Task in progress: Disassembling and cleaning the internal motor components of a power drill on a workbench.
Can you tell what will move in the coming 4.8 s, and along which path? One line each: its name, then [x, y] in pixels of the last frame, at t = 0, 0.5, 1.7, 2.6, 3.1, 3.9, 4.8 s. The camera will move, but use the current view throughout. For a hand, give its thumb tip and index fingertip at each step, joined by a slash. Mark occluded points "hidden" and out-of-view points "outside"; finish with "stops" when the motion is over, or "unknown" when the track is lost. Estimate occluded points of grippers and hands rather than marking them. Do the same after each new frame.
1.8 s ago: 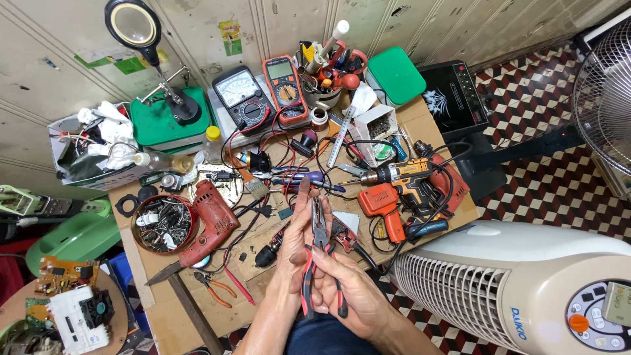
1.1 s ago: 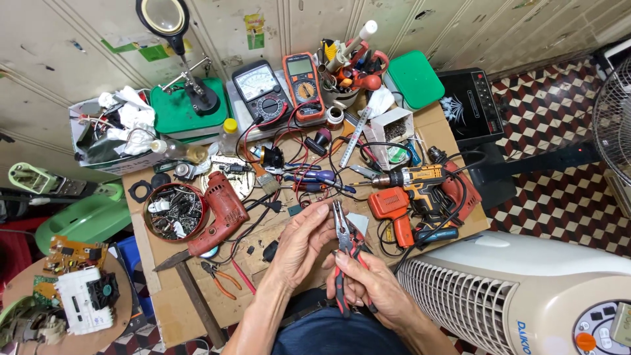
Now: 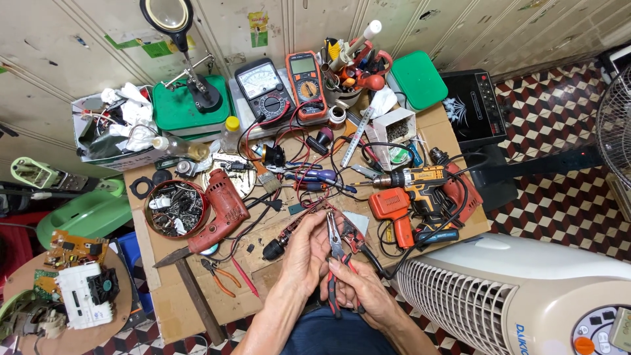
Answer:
red and black long-nose pliers: [338, 257] [336, 256] [334, 257] [352, 205] [352, 205] [353, 193] [339, 156]
opened red drill with exposed motor: [310, 218] [310, 218] [310, 218] [307, 231] [311, 232] [317, 227] [317, 227]
tiny carbon brush holder: [328, 211] [327, 211] [324, 211] [276, 231] [276, 245] [273, 276] [278, 261]
left hand: [319, 214]/[326, 213] [320, 214]/[325, 214] [317, 212]/[321, 211] [266, 228]/[272, 228] [266, 247]/[269, 244] [264, 287]/[266, 279] [270, 268]/[269, 262]
right hand: [335, 261]/[325, 274] [335, 262]/[328, 277] [333, 263]/[332, 284] [345, 258]/[346, 258] [359, 252]/[360, 251] [356, 207]/[357, 192] [398, 224]/[392, 220]

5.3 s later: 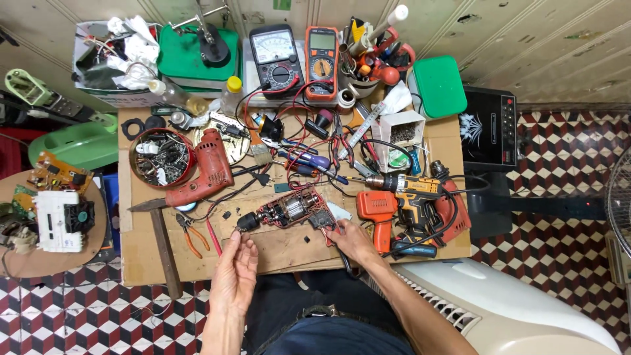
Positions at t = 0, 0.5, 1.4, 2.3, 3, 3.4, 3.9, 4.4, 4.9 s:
opened red drill with exposed motor: [294, 208] [292, 208] [281, 212] stops
flat dark metal tweezers: hidden hidden hidden [355, 203] [343, 205] [348, 208] [346, 216] [335, 219] [329, 226]
tiny carbon brush holder: hidden hidden hidden [284, 218] [309, 216] [315, 217] [315, 220] [314, 217] [319, 220]
left hand: [234, 238]/[239, 234] [243, 230]/[248, 227] [283, 227]/[285, 218] [277, 228]/[281, 216] [300, 228]/[303, 219] [305, 227]/[311, 217] [312, 231]/[312, 219] [310, 223]/[314, 216] [317, 228]/[317, 226]
right hand: [328, 232]/[338, 222] [324, 245]/[335, 232] [333, 224]/[333, 212] [349, 212]/[340, 203] [316, 222]/[317, 210] [324, 220]/[320, 213] [322, 223]/[324, 213] [322, 225]/[321, 213] [327, 232]/[324, 213]

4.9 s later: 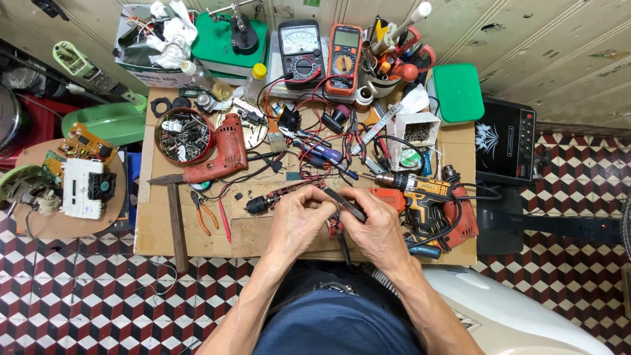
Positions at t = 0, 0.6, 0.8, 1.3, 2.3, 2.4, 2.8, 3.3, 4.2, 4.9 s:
flat dark metal tweezers: [345, 204] [359, 206] [351, 213] [359, 209] [347, 219] [347, 220] [390, 201] [380, 197] [386, 199] [378, 200]
tiny carbon brush holder: [335, 198] [340, 203] [336, 203] [339, 202] [344, 205] [344, 205] [346, 206] [346, 203] [351, 203] [351, 205]
left hand: [332, 206]/[333, 206] [335, 208]/[338, 208] [334, 207]/[337, 207] [336, 207]/[338, 205] [342, 208]/[341, 208] [343, 210]/[342, 209] [345, 213]/[346, 209] [349, 213]/[342, 201] stops
right hand: [342, 210]/[341, 191] [346, 208]/[344, 194] [342, 215]/[343, 198] [344, 211]/[346, 195] [346, 216]/[350, 199] [348, 216]/[351, 199] [368, 204]/[362, 196] [351, 208]/[351, 201] [357, 207]/[356, 198] [357, 208]/[353, 201]

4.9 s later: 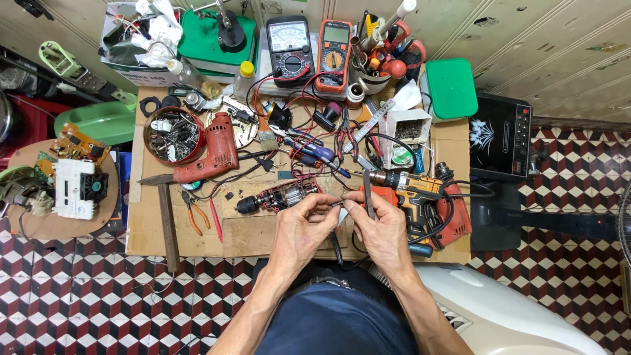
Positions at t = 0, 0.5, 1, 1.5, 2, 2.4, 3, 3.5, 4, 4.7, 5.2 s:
left hand: [337, 211]/[335, 200] [341, 213]/[337, 199] [341, 214]/[337, 202] [338, 212]/[336, 204] [338, 212]/[339, 205] [340, 213]/[339, 203] [339, 206]/[346, 204] stops
right hand: [348, 205]/[344, 198] [348, 205]/[347, 196] [348, 206]/[346, 199] [349, 207]/[345, 200] [349, 208]/[349, 195] [351, 206]/[349, 200] [355, 203]/[352, 199] [358, 198]/[354, 198] [357, 197]/[353, 199] [360, 202]/[354, 197] [359, 209]/[355, 203]

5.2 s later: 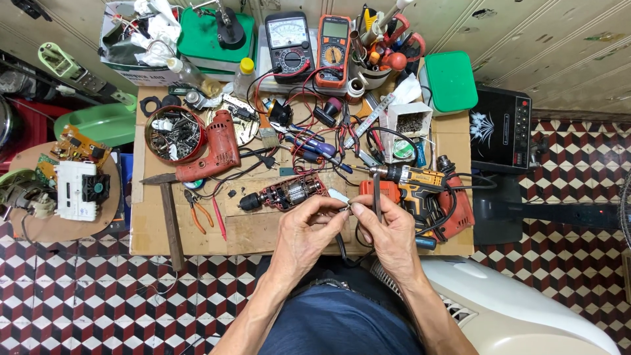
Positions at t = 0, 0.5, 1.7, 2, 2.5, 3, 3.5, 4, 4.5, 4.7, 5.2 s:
flat dark metal tweezers: [377, 197] [381, 202] [368, 202] [343, 203] [319, 198] [319, 199] [315, 193] [326, 192] [325, 195] [326, 196] [320, 197]
tiny carbon brush holder: [349, 206] [349, 210] [329, 202] [306, 196] [283, 191] [285, 191] [284, 196] [289, 196] stops
left hand: [344, 217]/[342, 207] [347, 223]/[342, 208] [320, 211]/[316, 196] [292, 205]/[290, 187] [268, 203]/[269, 181] [269, 200]/[268, 184] [270, 206]/[270, 190] [276, 206]/[278, 186] [278, 204]/[280, 189] stops
right hand: [358, 208]/[353, 203] [356, 213]/[357, 201] [337, 209]/[343, 195] [315, 205]/[320, 192] [292, 200]/[300, 186] [294, 200]/[299, 189] [294, 201]/[296, 195] [302, 197]/[303, 193] stops

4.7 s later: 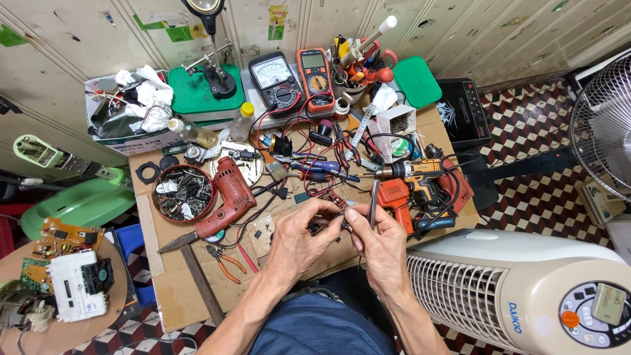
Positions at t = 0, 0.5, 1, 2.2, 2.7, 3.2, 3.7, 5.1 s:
flat dark metal tweezers: [374, 203] [367, 206] [359, 207] [362, 211] [363, 204] [359, 201] [357, 204] [365, 201]
tiny carbon brush holder: [343, 214] [341, 212] [340, 214] [346, 205] [345, 201] stops
left hand: [340, 220]/[335, 209] [338, 221]/[332, 208] [336, 222]/[336, 208] [341, 207]/[343, 205] [338, 203]/[343, 202] [335, 202]/[340, 201] [340, 203]/[343, 201] [336, 199]/[345, 198]
right hand: [351, 215]/[347, 209] [349, 215]/[345, 208] [346, 217]/[343, 210] [350, 211]/[353, 199] [349, 204]/[351, 202] [348, 203]/[347, 198] [349, 207]/[348, 196] [352, 204]/[349, 204]

